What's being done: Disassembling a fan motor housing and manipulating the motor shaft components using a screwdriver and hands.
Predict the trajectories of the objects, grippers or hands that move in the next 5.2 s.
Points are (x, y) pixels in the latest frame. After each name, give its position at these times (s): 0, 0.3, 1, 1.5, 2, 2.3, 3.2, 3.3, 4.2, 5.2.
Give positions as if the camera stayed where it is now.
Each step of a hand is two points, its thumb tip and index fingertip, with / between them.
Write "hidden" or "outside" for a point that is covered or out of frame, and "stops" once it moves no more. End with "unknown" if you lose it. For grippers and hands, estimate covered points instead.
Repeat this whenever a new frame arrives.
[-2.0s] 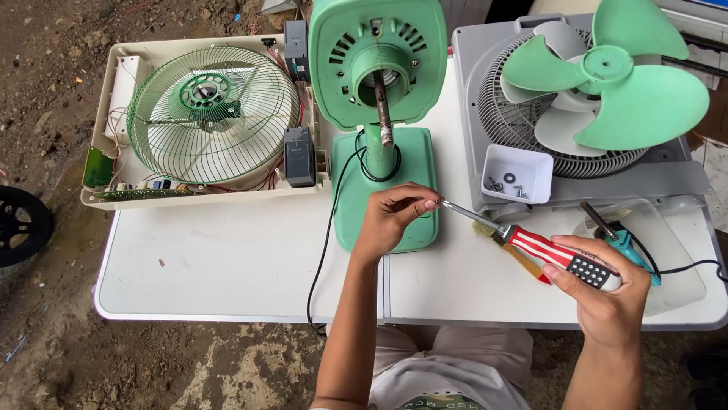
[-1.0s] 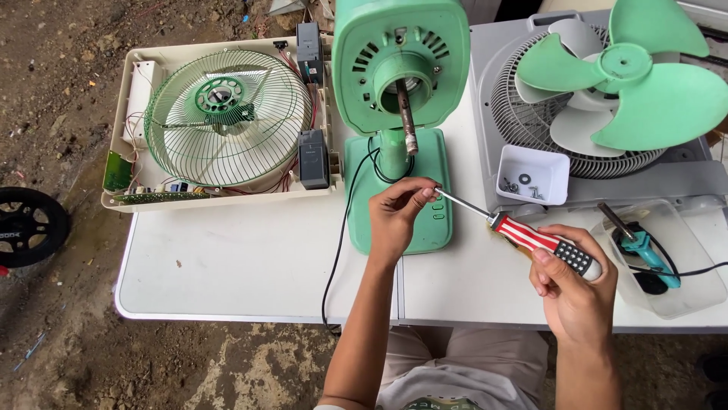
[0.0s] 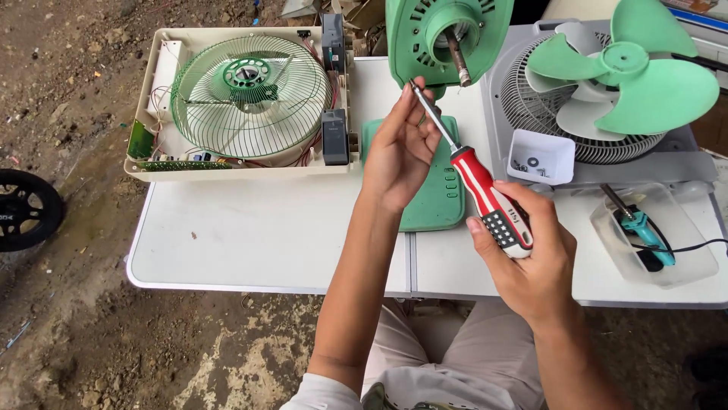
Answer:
flag-patterned screwdriver: (478, 182) (459, 162) (436, 146) (439, 140) (455, 118) (462, 117) (456, 113) (456, 116) (456, 111) (450, 117)
green fan stand with motor housing: (432, 82) (432, 82) (428, 73) (421, 70) (395, 75) stops
small metal screw: (412, 83) (416, 55) (418, 40) (419, 36) (405, 29) stops
left hand: (409, 93)/(423, 80) (413, 65)/(431, 56) (413, 43)/(432, 50) (415, 42)/(432, 53) (414, 85)/(434, 72) (444, 112)/(468, 92) (447, 126)/(478, 100) (446, 115)/(472, 129) (451, 122)/(473, 77) (441, 131)/(471, 100)
right hand: (473, 225)/(501, 186) (448, 200)/(479, 168) (423, 182)/(452, 151) (431, 177)/(455, 146) (437, 151)/(496, 125) (437, 152)/(505, 129) (456, 184)/(525, 227) (445, 212)/(537, 146) (453, 171)/(510, 181) (440, 175)/(506, 199)

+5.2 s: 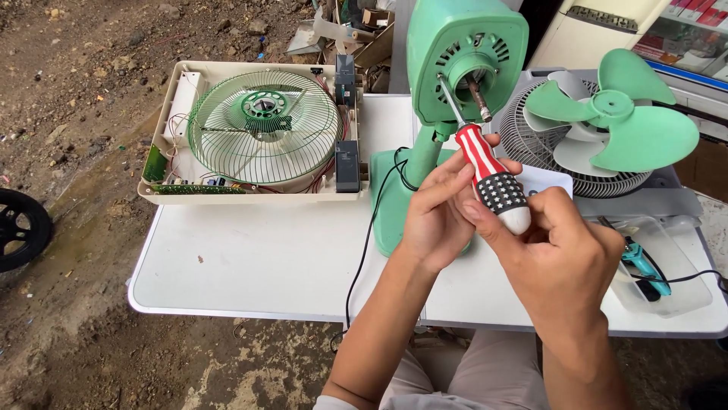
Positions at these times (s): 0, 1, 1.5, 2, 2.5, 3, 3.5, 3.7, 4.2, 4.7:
left hand: (472, 166)/(497, 140) (485, 154)/(492, 142) (490, 155)/(495, 156) (492, 150)/(486, 158) (490, 154)/(493, 143) (480, 147)/(505, 143) (480, 165)/(510, 144) (492, 155)/(497, 161) (483, 155)/(481, 165) (484, 141)/(467, 169)
right hand: (470, 206)/(533, 230) (463, 222)/(537, 186) (480, 225)/(547, 179) (481, 224)/(528, 196) (474, 223)/(525, 197) (491, 208)/(528, 207) (504, 203)/(527, 233) (481, 225)/(530, 181) (476, 224)/(511, 195) (476, 220)/(501, 193)

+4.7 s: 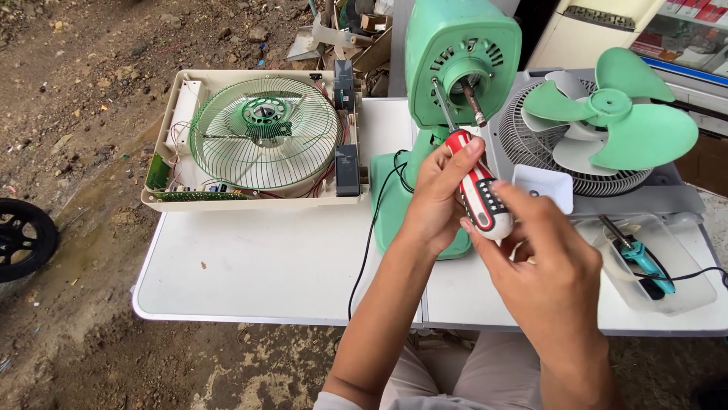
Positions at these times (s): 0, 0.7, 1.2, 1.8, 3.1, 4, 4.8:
flag-patterned screwdriver: (470, 165) (478, 152) (479, 151) (476, 151) (460, 161) (474, 170) (468, 163)
left hand: (479, 141)/(463, 169) (458, 146)/(501, 132) (465, 149)/(491, 130) (461, 143)/(491, 140) (451, 134)/(465, 142) (447, 101)/(414, 42) (438, 100)/(412, 51)
right hand: (474, 219)/(497, 192) (485, 196)/(521, 207) (499, 194)/(522, 223) (466, 209)/(519, 188) (450, 204)/(489, 181) (466, 208)/(490, 181) (461, 200)/(487, 170)

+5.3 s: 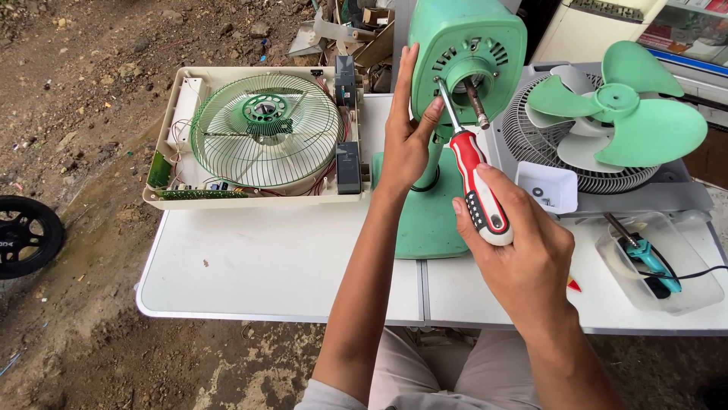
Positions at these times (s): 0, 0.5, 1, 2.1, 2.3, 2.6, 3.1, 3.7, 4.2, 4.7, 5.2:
flag-patterned screwdriver: (470, 163) (469, 164) (471, 162) (474, 148) (467, 154) (471, 149) (482, 151) (518, 232) (504, 241) (491, 265) (497, 250)
left hand: (440, 100)/(413, 49) (440, 100)/(413, 49) (441, 99)/(413, 49) (441, 101)/(418, 52) (442, 101)/(419, 52) (442, 100)/(419, 53) (441, 100)/(416, 53) (437, 201)/(440, 189) (435, 241)/(435, 235) (430, 259)/(432, 250) (457, 163)/(415, 124)
right hand: (461, 199)/(484, 172) (458, 202)/(485, 173) (458, 198)/(487, 170) (473, 174)/(478, 173) (465, 182)/(476, 149) (468, 171)/(485, 135) (481, 180)/(494, 140) (526, 258)/(536, 228) (523, 252)/(526, 229) (511, 265)/(501, 254) (518, 252)/(511, 244)

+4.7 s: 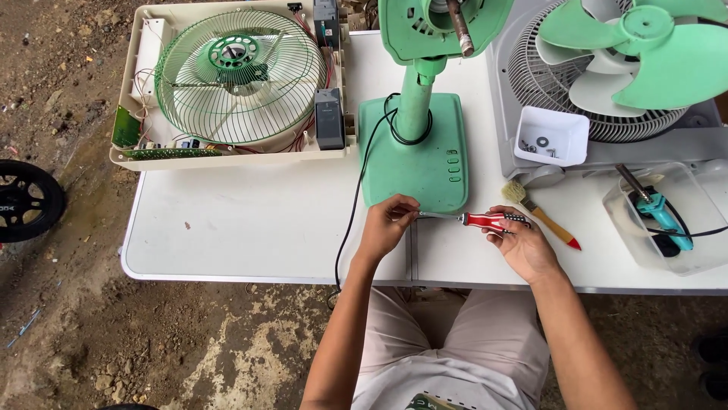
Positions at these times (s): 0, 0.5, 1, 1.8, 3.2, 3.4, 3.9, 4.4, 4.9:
flag-patterned screwdriver: (483, 221) (491, 204) (484, 209) (483, 194) (481, 189) (483, 191) (492, 189) stops
green fan stand with motor housing: (423, 71) (419, 72) (416, 79) (419, 70) (422, 70) (422, 71) (438, 71) stops
left hand: (416, 216)/(418, 206) (443, 107)/(394, 60) (429, 89)/(406, 64) (432, 83)/(409, 67) (432, 81)/(413, 67) (433, 82)/(413, 66) (439, 80)/(423, 76) (436, 95)/(418, 88) (437, 136)/(399, 108)
right hand: (503, 222)/(494, 210) (513, 208)/(506, 199) (508, 209)/(501, 202) (506, 210)/(501, 195) (475, 215)/(478, 202) (475, 217)/(480, 203) (547, 233)/(551, 219) (556, 238)/(566, 227) (551, 237)/(562, 227)

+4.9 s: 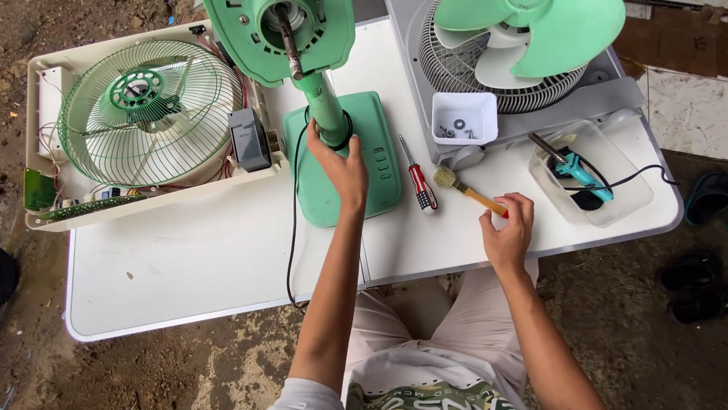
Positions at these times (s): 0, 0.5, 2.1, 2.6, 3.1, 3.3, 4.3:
left hand: (355, 139)/(312, 118) (350, 172)/(321, 139) unknown
right hand: (486, 213)/(494, 202) (476, 210)/(472, 202) (595, 220)/(589, 83) (596, 133)/(581, 43) (469, 178)/(480, 154) (488, 175)/(485, 171) (574, 210)/(574, 205)

